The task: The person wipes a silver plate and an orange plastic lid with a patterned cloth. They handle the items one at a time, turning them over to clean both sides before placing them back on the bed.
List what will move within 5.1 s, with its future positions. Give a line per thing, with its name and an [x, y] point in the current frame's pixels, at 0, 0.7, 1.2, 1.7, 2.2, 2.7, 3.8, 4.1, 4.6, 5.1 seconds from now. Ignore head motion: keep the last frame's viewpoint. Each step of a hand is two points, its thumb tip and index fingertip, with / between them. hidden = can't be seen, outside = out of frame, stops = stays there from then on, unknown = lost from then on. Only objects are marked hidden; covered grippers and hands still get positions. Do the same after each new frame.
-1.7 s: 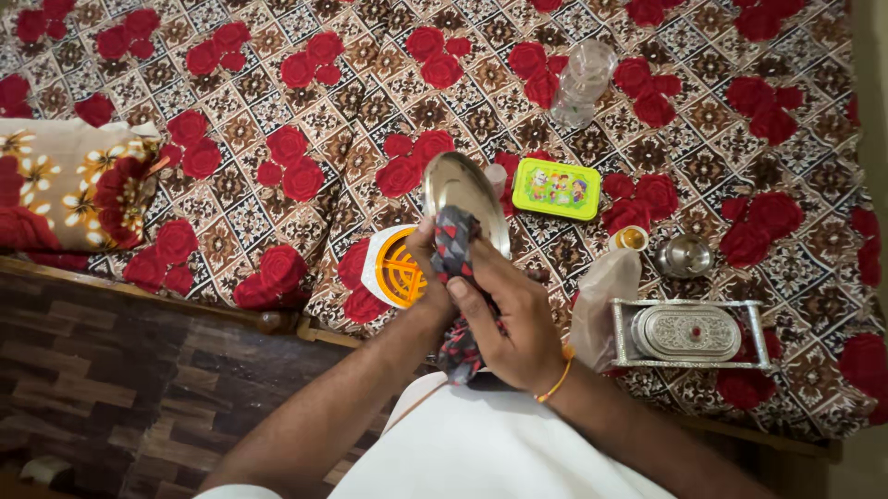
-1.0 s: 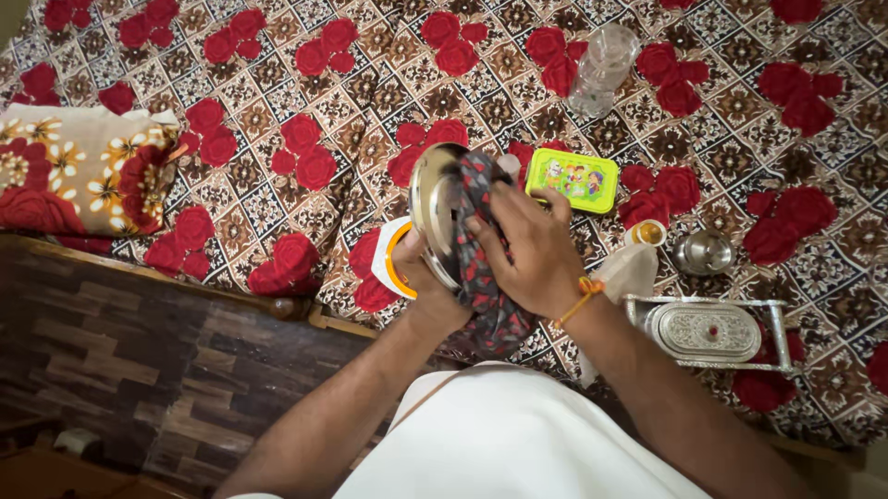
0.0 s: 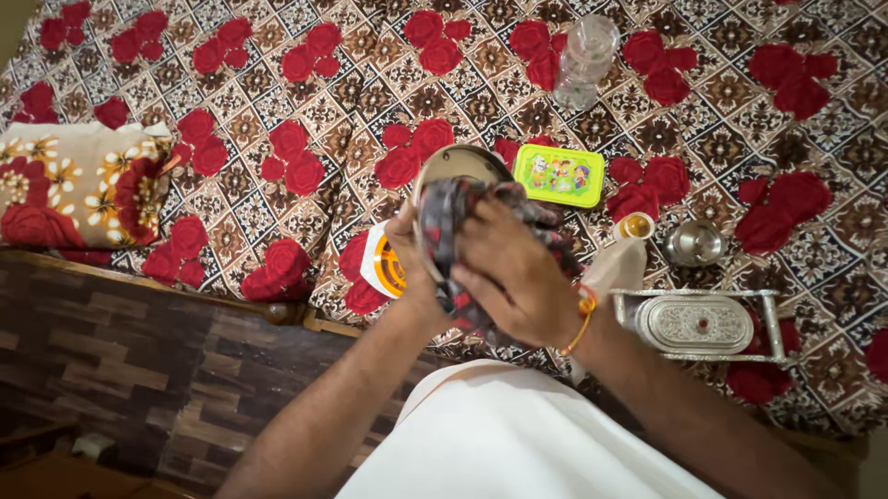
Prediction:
round silver plate: [458, 208] [491, 202] [557, 184] [513, 200] [498, 253] [484, 255] stops
translucent orange plastic lid: [398, 261] [398, 261] [398, 261] [398, 261] [398, 261] [398, 261] [413, 262] [406, 248] [388, 222] [312, 312]
grey and red patterned cloth: [479, 249] [522, 226] [563, 310] [552, 282] [598, 327] [561, 312] [538, 312] [547, 312] [532, 304] [496, 308]
left hand: [399, 207]/[466, 201] [454, 227]/[507, 216] [567, 250]/[507, 161] [532, 249]/[499, 176] [511, 308]/[519, 240] [452, 270]/[451, 249] [415, 271]/[417, 271] [411, 250]/[413, 250] [359, 218]/[404, 210] [206, 356]/[329, 266]
right hand: [463, 274]/[452, 245] [517, 204]/[516, 198] [542, 246]/[517, 250] [608, 237]/[571, 233] [671, 295]/[640, 286] [627, 278]/[602, 270] [600, 283]/[581, 275] [610, 280]/[588, 270] [590, 252]/[566, 242] [538, 227]/[498, 229]

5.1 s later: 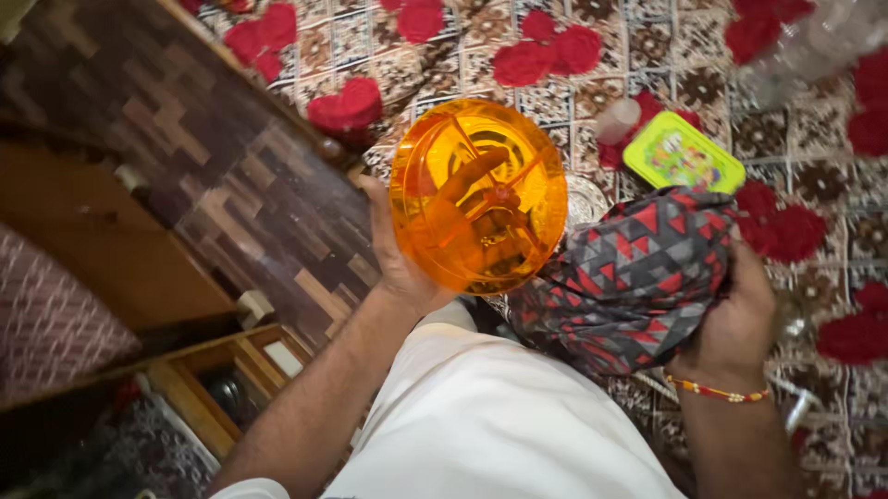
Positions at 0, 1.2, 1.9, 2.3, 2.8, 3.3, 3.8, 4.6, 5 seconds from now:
translucent orange plastic lid: [477, 195] [88, 87] [144, 108] [198, 128] [265, 110] [279, 121] [244, 115] [331, 136] [338, 149]
grey and red patterned cloth: [627, 281] [293, 177] [267, 193] [315, 199] [245, 166] [181, 142] [403, 188] [271, 186] [282, 143]
left hand: [357, 186]/[491, 154] outside/[66, 28] [31, 123]/[147, 67] [96, 124]/[193, 73] [197, 143]/[266, 117] [274, 193]/[309, 154] [213, 201]/[287, 115] [252, 175]/[345, 161] [258, 239]/[338, 163]
right hand: [737, 225]/[687, 205] [317, 177]/[327, 142] [285, 189]/[298, 140] [335, 190]/[368, 148] [276, 186]/[270, 143] [204, 164]/[182, 96] [410, 106]/[411, 81] [267, 265]/[253, 232] [300, 189]/[290, 115]

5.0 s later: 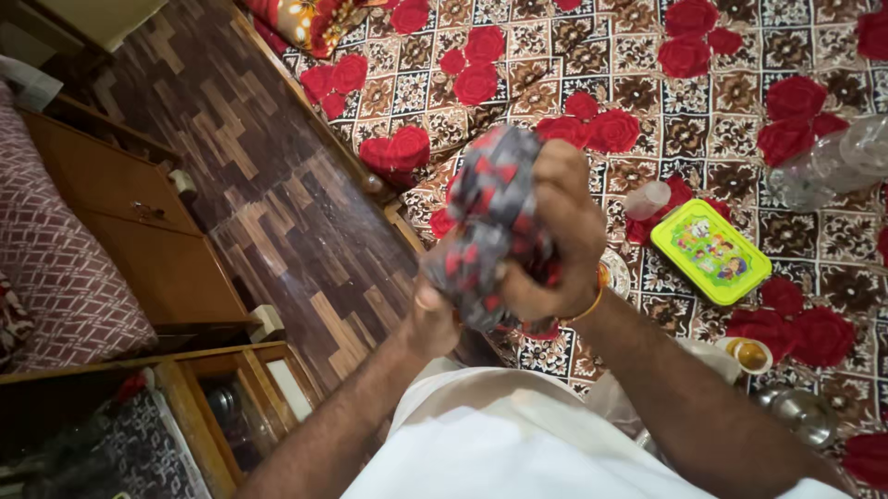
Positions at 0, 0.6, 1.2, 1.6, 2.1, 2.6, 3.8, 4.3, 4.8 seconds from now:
translucent orange plastic lid: [510, 230] [526, 254] [523, 238] [538, 227] [485, 281] [495, 245] [578, 238] [451, 273] [469, 296]
grey and red patterned cloth: [493, 225] [558, 261] [538, 359] [550, 311] [542, 247] [543, 211] [506, 348] [530, 248] [526, 221]
left hand: [429, 301]/[490, 237] [524, 394]/[516, 253] [513, 368]/[530, 263] [466, 308]/[515, 217] [486, 224]/[528, 243] [451, 244]/[496, 240] [483, 263]/[536, 179] [484, 218]/[501, 197] [501, 246]/[508, 238]
right hand: [498, 268]/[506, 202] [584, 174]/[536, 166] [565, 211]/[507, 192] [579, 264]/[543, 179] [467, 337]/[525, 224] [567, 208]/[571, 151] [593, 231]/[563, 197] [490, 329]/[517, 243] [517, 275]/[530, 197]

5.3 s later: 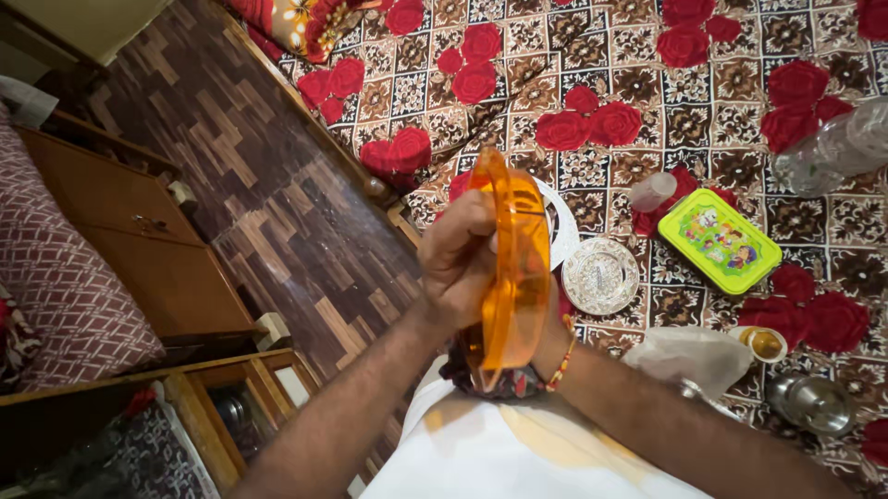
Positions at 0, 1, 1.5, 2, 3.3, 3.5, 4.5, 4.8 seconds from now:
translucent orange plastic lid: [506, 266] [444, 219] [444, 240] [467, 212] [442, 263] [417, 259] [418, 288] [412, 283]
grey and red patterned cloth: [497, 374] [463, 252] [501, 260] [511, 264] [544, 275] [544, 283] [419, 277] [401, 262]
left hand: [500, 237]/[502, 232] [423, 235]/[428, 195] [472, 218]/[473, 184] [443, 186]/[451, 192] [347, 194]/[456, 175] [332, 193]/[444, 182] [389, 206]/[449, 215] [390, 222]/[434, 215]
right hand: [512, 243]/[495, 230] [439, 287]/[430, 235] [505, 243]/[504, 198] [481, 274]/[499, 218] [538, 235]/[538, 210] [586, 231]/[566, 219] [409, 304]/[440, 291] [388, 292]/[409, 244]

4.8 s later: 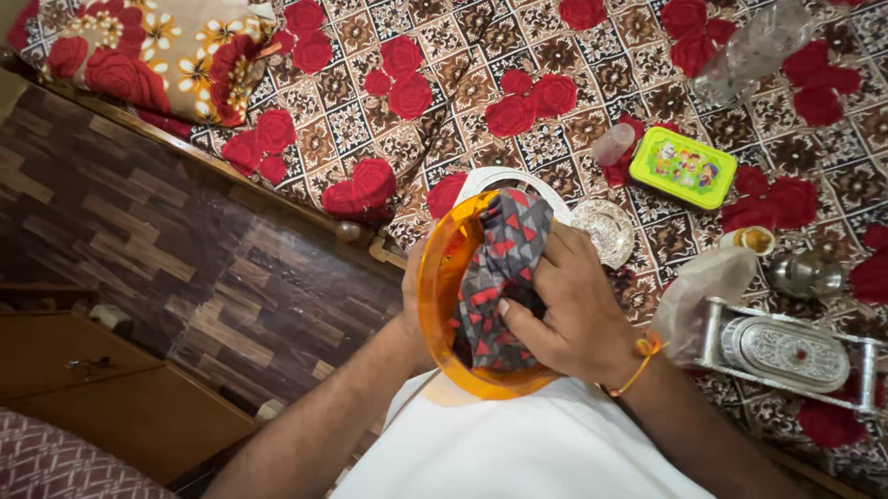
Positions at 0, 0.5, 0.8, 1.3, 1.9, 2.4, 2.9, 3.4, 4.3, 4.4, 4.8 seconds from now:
translucent orange plastic lid: [486, 295] [500, 301] [506, 299] [517, 304] [546, 300] [550, 306] [573, 306] [582, 305] [579, 266] [585, 273] [600, 283]
grey and red patterned cloth: [502, 277] [524, 288] [531, 276] [559, 280] [605, 263] [564, 272] [577, 296] [597, 286] [630, 308] [628, 301] [641, 326]
left hand: [442, 246]/[477, 224] [463, 236]/[530, 216] [463, 235]/[528, 226] [464, 263]/[530, 218] [473, 246]/[549, 211] [488, 255]/[543, 241] [509, 253]/[572, 230] [515, 255]/[570, 232] [518, 220]/[575, 190] [523, 220]/[582, 200] [550, 222]/[603, 204]
right hand: [503, 311]/[502, 258] [514, 304]/[530, 257] [515, 295]/[529, 246] [559, 299]/[592, 260] [617, 238]/[590, 222] [568, 312]/[553, 286] [620, 355]/[582, 326] [605, 333]/[599, 290] [656, 323]/[639, 299] [629, 330]/[618, 307] [684, 374]/[663, 356]

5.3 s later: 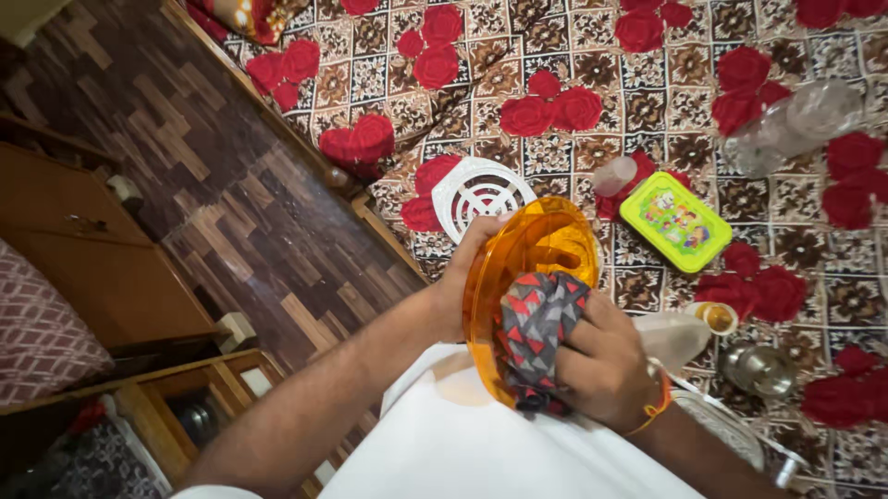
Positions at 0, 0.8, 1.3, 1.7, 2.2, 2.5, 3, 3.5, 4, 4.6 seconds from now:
translucent orange plastic lid: [529, 299] [509, 293] [500, 289] [496, 299] [498, 301] [487, 292] [462, 228] [494, 172] [524, 155] [530, 144]
grey and red patterned cloth: [537, 337] [558, 319] [562, 323] [537, 213] [473, 250] [514, 226] [527, 260] [503, 308] [514, 302] [597, 336]
left hand: [499, 221]/[566, 236] [460, 223]/[537, 211] [451, 222]/[525, 199] [465, 229]/[520, 231] [454, 225]/[509, 238] [429, 247]/[477, 234] [415, 224]/[441, 120] [496, 260]/[493, 122] [484, 255]/[536, 187] [477, 80]/[541, 104]
right hand: [541, 365]/[537, 345] [543, 349]/[550, 321] [571, 348]/[552, 325] [530, 236]/[525, 214] [474, 339]/[456, 301] [506, 245]/[499, 218] [537, 278]/[521, 247] [528, 272]/[502, 261] [578, 278]/[557, 304] [660, 355]/[643, 321]

